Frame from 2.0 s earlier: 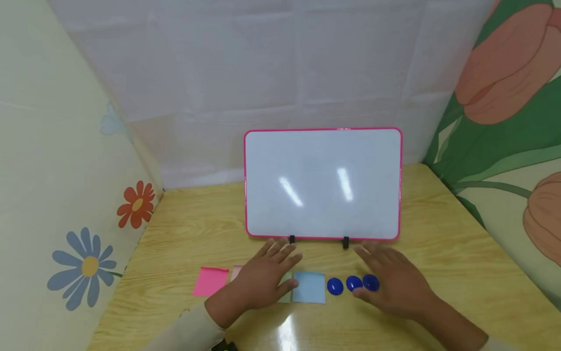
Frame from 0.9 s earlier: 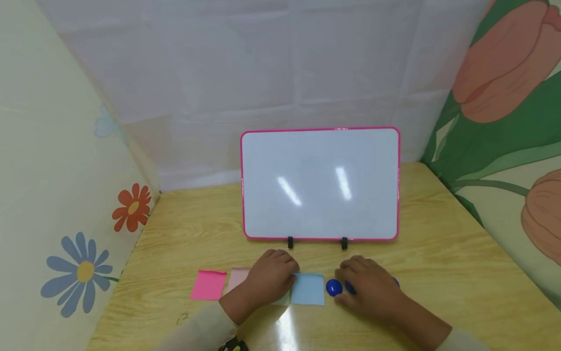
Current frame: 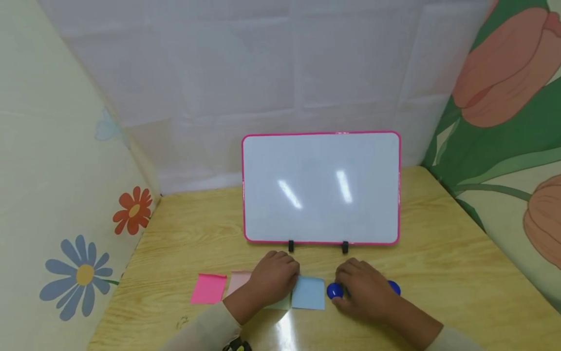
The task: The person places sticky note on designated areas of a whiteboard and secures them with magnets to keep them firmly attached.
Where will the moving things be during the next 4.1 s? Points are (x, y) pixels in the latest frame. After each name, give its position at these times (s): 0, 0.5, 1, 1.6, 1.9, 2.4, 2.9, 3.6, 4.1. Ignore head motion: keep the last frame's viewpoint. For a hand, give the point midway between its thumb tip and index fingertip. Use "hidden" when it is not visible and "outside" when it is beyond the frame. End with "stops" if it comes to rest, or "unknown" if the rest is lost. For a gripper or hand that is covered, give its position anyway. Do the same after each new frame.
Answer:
light blue sticky note: (309, 293) (311, 286) (315, 273) (318, 258) (320, 253) (322, 244) (328, 233) (333, 219) (335, 210)
round blue magnet: (335, 292) (338, 286) (344, 271) (350, 254) (351, 246) (353, 233) (355, 222) (356, 208) (356, 199)
left hand: (286, 275) (288, 269) (291, 255) (295, 243) (296, 237) (298, 228) (304, 217) (309, 203) (310, 192)
right hand: (325, 292) (329, 286) (336, 273) (341, 257) (344, 248) (345, 236) (347, 224) (348, 210) (349, 202)

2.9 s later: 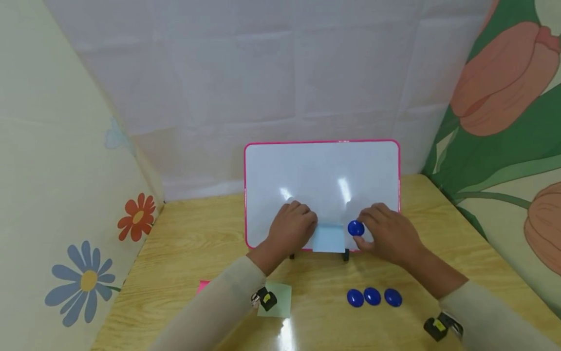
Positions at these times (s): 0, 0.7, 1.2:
light blue sticky note: (329, 239) (334, 225) (336, 217)
round blue magnet: (356, 228) (357, 214) (357, 205)
left hand: (306, 223) (310, 209) (312, 199)
right hand: (348, 230) (349, 216) (350, 208)

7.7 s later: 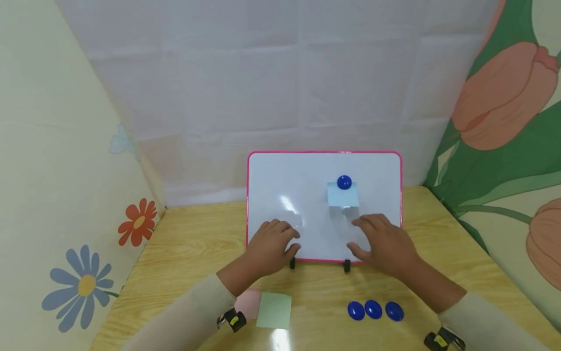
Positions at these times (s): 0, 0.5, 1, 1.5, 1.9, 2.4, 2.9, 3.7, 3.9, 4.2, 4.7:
left hand: (289, 244) (282, 258) (277, 268) (273, 271) (270, 277) (270, 285) unknown
right hand: (342, 237) (346, 248) (348, 260) (351, 264) (351, 271) (351, 279) (350, 289) (346, 310) stops

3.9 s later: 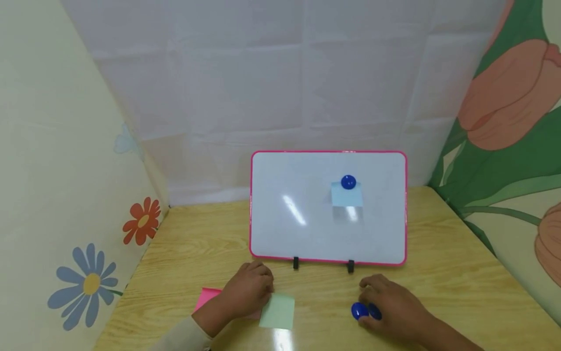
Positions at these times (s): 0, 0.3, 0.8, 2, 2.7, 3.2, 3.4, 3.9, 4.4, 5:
light green sticky note: (277, 311) (278, 311) (278, 312) (290, 285) (294, 264) (294, 253) (294, 248) (295, 239) (296, 232) (298, 224)
round blue magnet: (359, 311) (359, 310) (359, 310) (356, 281) (355, 259) (354, 247) (353, 242) (351, 230) (349, 222) (345, 214)
left hand: (262, 290) (259, 290) (258, 289) (267, 268) (271, 250) (271, 239) (271, 235) (271, 226) (273, 219) (275, 212)
right hand: (348, 310) (348, 310) (348, 310) (348, 283) (347, 263) (345, 249) (344, 244) (345, 233) (342, 225) (339, 217)

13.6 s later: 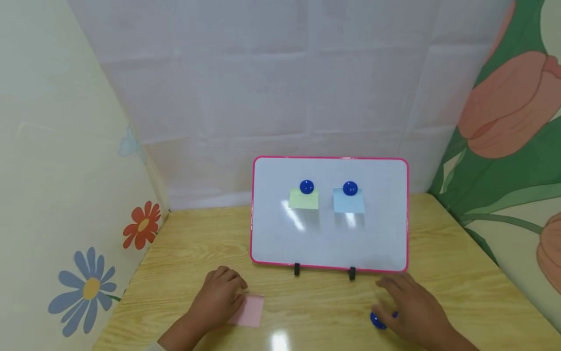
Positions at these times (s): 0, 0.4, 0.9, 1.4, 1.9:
pale pink sticky note: (247, 310) (247, 310) (247, 310) (251, 304) (257, 299)
left hand: (235, 294) (229, 295) (227, 295) (230, 290) (236, 282)
right hand: (365, 297) (366, 313) (368, 322) (367, 322) (367, 312)

